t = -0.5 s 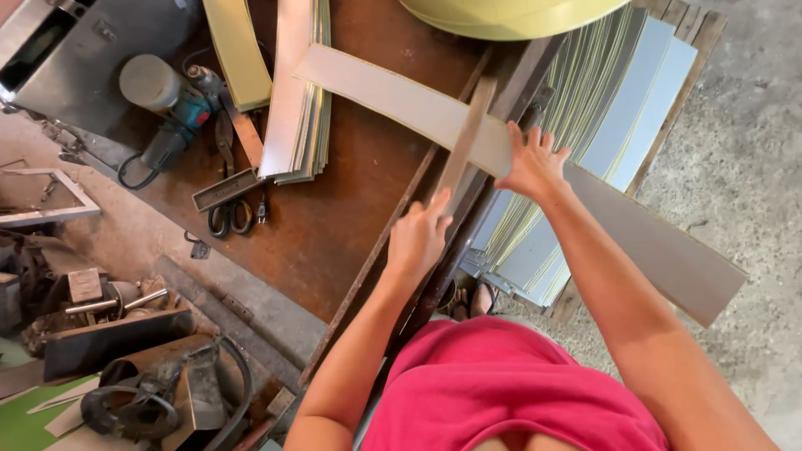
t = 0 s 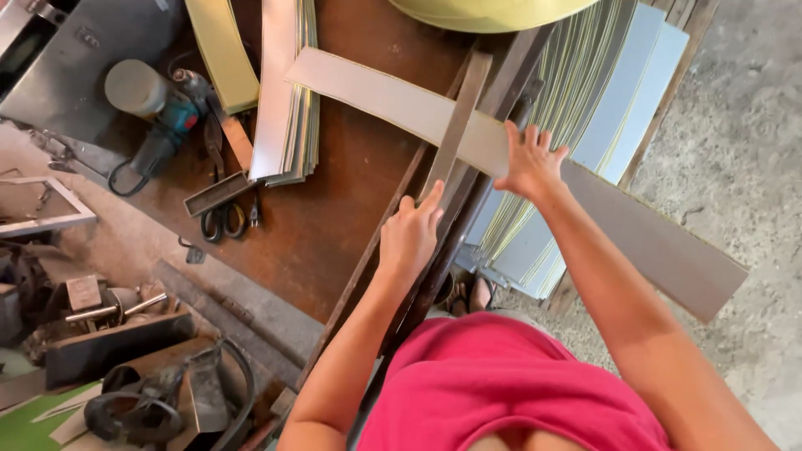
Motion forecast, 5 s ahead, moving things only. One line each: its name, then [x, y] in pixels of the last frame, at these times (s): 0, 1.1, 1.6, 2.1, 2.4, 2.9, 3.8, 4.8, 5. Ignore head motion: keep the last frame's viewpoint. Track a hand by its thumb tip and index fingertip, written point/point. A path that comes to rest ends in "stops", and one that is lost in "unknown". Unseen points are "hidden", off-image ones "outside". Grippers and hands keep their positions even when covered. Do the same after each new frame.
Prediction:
long curved grey sheet-metal strip: [489, 145] [487, 139] [523, 142] [518, 152] [513, 156] [507, 175] [516, 169] [506, 152] [487, 141]
flat steel bar: [457, 123] [454, 174] [454, 181] [469, 88] [470, 152] [462, 148] [476, 147] [443, 162] [438, 164]
left hand: [438, 219]/[441, 191] [442, 244]/[442, 215] [438, 258]/[438, 232] [454, 198]/[453, 163] [459, 216]/[460, 188] [455, 203]/[457, 176] [458, 215]/[458, 187] [433, 232]/[434, 207] [433, 234]/[432, 210]
right hand: [497, 196]/[511, 128] [492, 181]/[510, 113] [529, 190]/[548, 125] [524, 195]/[543, 130] [519, 202]/[537, 135] [512, 214]/[534, 146] [528, 215]/[541, 147] [519, 198]/[522, 126] [493, 183]/[500, 111]

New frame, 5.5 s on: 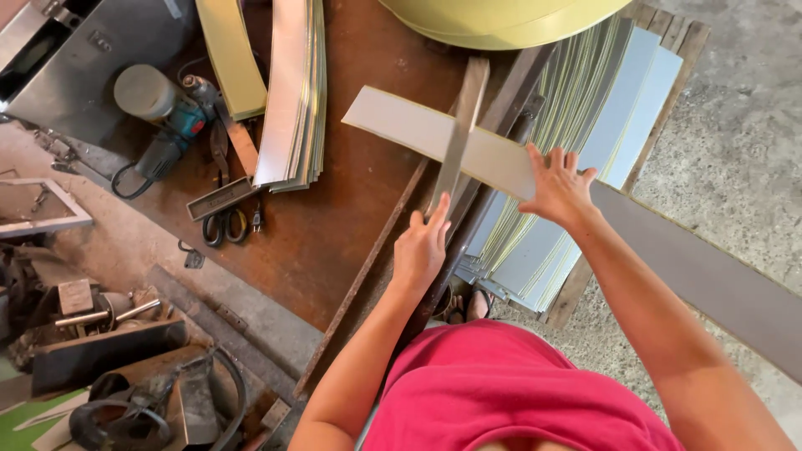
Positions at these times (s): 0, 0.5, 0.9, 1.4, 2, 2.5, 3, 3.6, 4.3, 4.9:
long curved grey sheet-metal strip: [519, 173] [520, 171] [539, 190] [534, 194] [528, 198] [527, 180] [505, 176] [511, 159] [565, 210] [558, 212]
flat steel bar: [460, 134] [459, 159] [462, 133] [458, 166] [451, 177] [438, 191] [439, 202] [437, 180] [460, 149] [464, 139]
left hand: [445, 227]/[444, 198] [446, 224]/[446, 197] [445, 234]/[445, 204] [435, 240]/[438, 212] [435, 245]/[437, 220] [423, 261]/[426, 235] [424, 267]/[425, 240] [422, 260]/[421, 234] [440, 233]/[443, 206] [439, 238]/[443, 210]
right hand: [523, 213]/[534, 145] [524, 215]/[536, 147] [545, 236]/[555, 165] [540, 235]/[550, 166] [538, 239]/[547, 169] [536, 222]/[546, 155] [513, 213]/[525, 147] [520, 209]/[528, 139] [577, 267]/[588, 194] [575, 265]/[585, 192]

